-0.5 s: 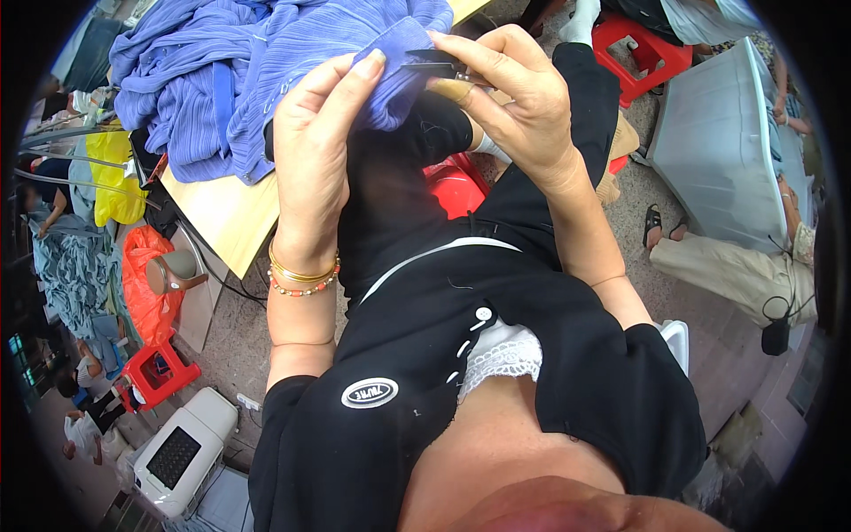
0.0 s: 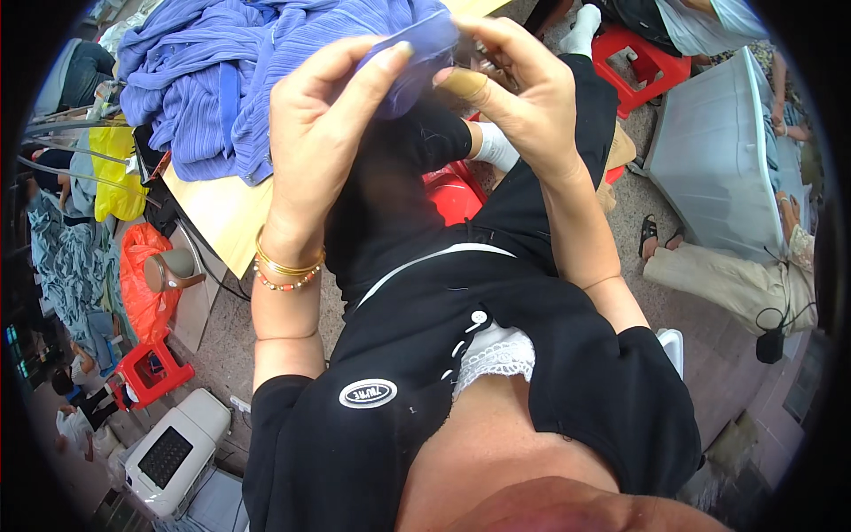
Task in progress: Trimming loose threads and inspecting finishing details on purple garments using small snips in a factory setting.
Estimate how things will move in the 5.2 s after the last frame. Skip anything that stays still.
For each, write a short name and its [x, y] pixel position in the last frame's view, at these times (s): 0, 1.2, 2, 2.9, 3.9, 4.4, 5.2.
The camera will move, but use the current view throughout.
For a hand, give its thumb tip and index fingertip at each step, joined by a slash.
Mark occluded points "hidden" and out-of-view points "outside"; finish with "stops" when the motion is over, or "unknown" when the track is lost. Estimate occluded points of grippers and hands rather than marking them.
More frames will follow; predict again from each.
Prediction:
purple ribbed garment: [332, 47] outside outside [368, 25] [319, 88] [319, 91] [316, 96]
small thread snips: [473, 56] [504, 32] [486, 48] [554, 22] [400, 96] [395, 95] [381, 105]
left hand: [390, 56]/[400, 47] [436, 20]/[447, 28] [455, 25]/[460, 37] [336, 67]/[347, 57] [279, 125]/[284, 116] stops
right hand: [438, 81]/[441, 39] [488, 55]/[495, 13] [489, 66]/[478, 36] [521, 36]/[509, 21] [397, 107]/[379, 73] [398, 112]/[374, 79] [380, 115]/[359, 84]

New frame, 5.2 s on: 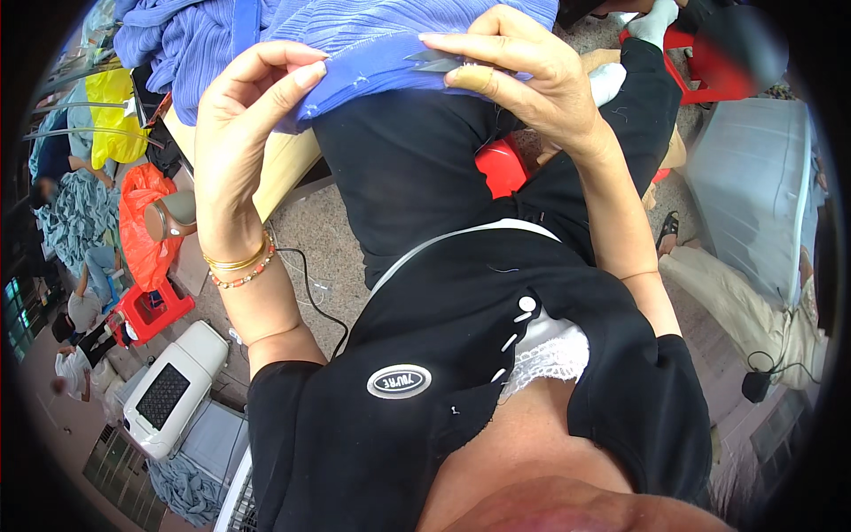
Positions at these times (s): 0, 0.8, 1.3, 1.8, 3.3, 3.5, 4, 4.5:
purple ribbed garment: [366, 37] [348, 46] [322, 67] [345, 46] [369, 38] [355, 46] stops
small thread snips: [452, 63] [460, 56] [409, 66] [478, 49] [440, 61] [445, 61] [447, 59] [458, 62]
left hand: [309, 76]/[313, 57] [293, 81]/[300, 65] [257, 125]/[267, 108] [272, 123]/[278, 114] [344, 69]/[336, 58] [187, 119]/[165, 100] [90, 285]/[80, 300] [117, 237]/[101, 244]
right hand: [447, 74]/[427, 31] [462, 75]/[436, 33] [423, 85]/[397, 33] [451, 70]/[440, 24] [455, 80]/[422, 43] [458, 80]/[423, 43] [457, 79]/[432, 34] [469, 81]/[437, 46]

